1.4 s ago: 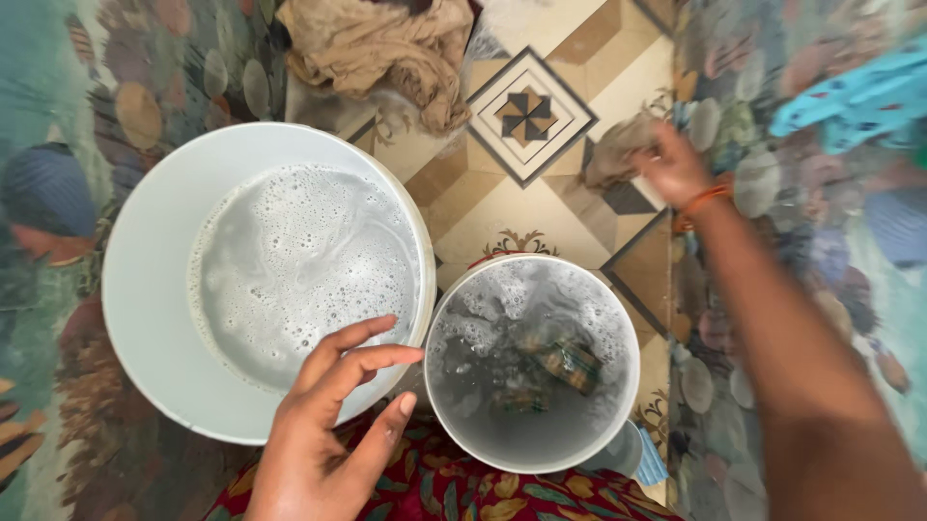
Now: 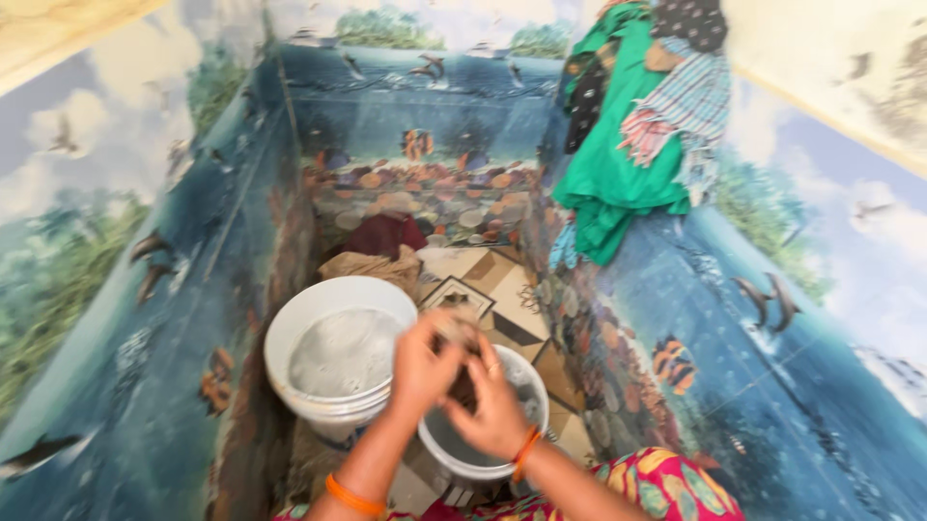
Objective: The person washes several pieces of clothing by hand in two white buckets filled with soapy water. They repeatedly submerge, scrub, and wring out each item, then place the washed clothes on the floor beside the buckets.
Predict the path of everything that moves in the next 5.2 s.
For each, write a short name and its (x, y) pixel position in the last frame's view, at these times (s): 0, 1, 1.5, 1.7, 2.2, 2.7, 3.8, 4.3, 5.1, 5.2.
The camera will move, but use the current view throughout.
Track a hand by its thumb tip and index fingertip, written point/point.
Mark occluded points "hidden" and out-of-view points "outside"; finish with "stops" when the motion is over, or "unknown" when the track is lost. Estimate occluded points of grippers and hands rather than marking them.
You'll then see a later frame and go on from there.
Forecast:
green and brown plaid cloth: (494, 392) (494, 392) (494, 392) (497, 389) (504, 380) (513, 370) (495, 367) (519, 332) (511, 354) (527, 346)
left hand: (458, 338)/(462, 318) (440, 371)/(438, 327) (429, 343)/(417, 309) (431, 342)/(418, 311) (441, 354)/(436, 332) (492, 399)/(477, 363) (505, 333)/(494, 308) (472, 328)/(465, 322) (438, 348)/(444, 337) (433, 360)/(436, 355)

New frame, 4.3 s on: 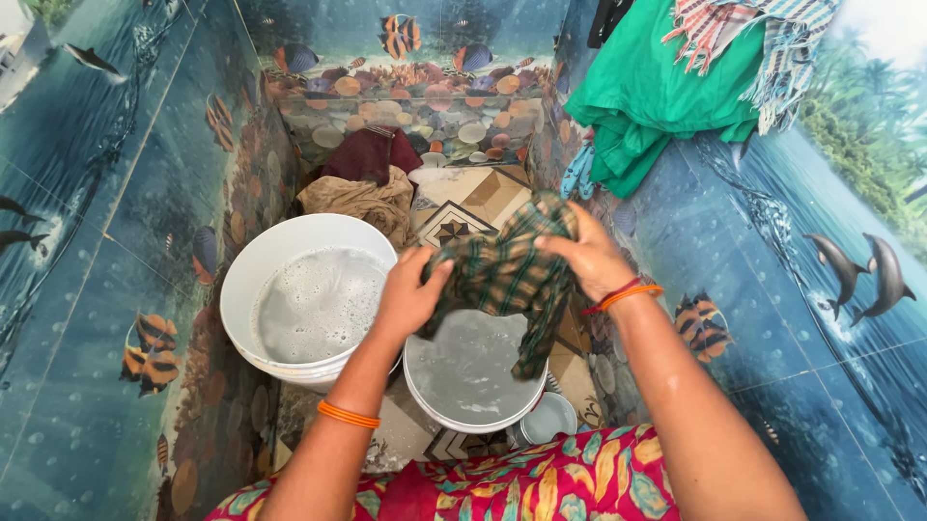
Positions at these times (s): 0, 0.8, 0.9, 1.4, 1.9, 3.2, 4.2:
green and brown plaid cloth: (507, 275) (496, 301) (516, 292) (514, 306) (510, 300) (460, 287) (478, 317)
left hand: (451, 269)/(443, 261) (411, 291)/(418, 278) (407, 305)/(412, 298) (479, 321)/(469, 293) (459, 305)/(452, 288) (446, 257)/(446, 222) (450, 248)/(467, 215)
right hand: (531, 247)/(532, 209) (527, 245)/(536, 220) (547, 227)/(558, 216) (522, 264)/(514, 254) (555, 229)/(561, 203) (520, 262)/(509, 249) (474, 296)/(431, 323)

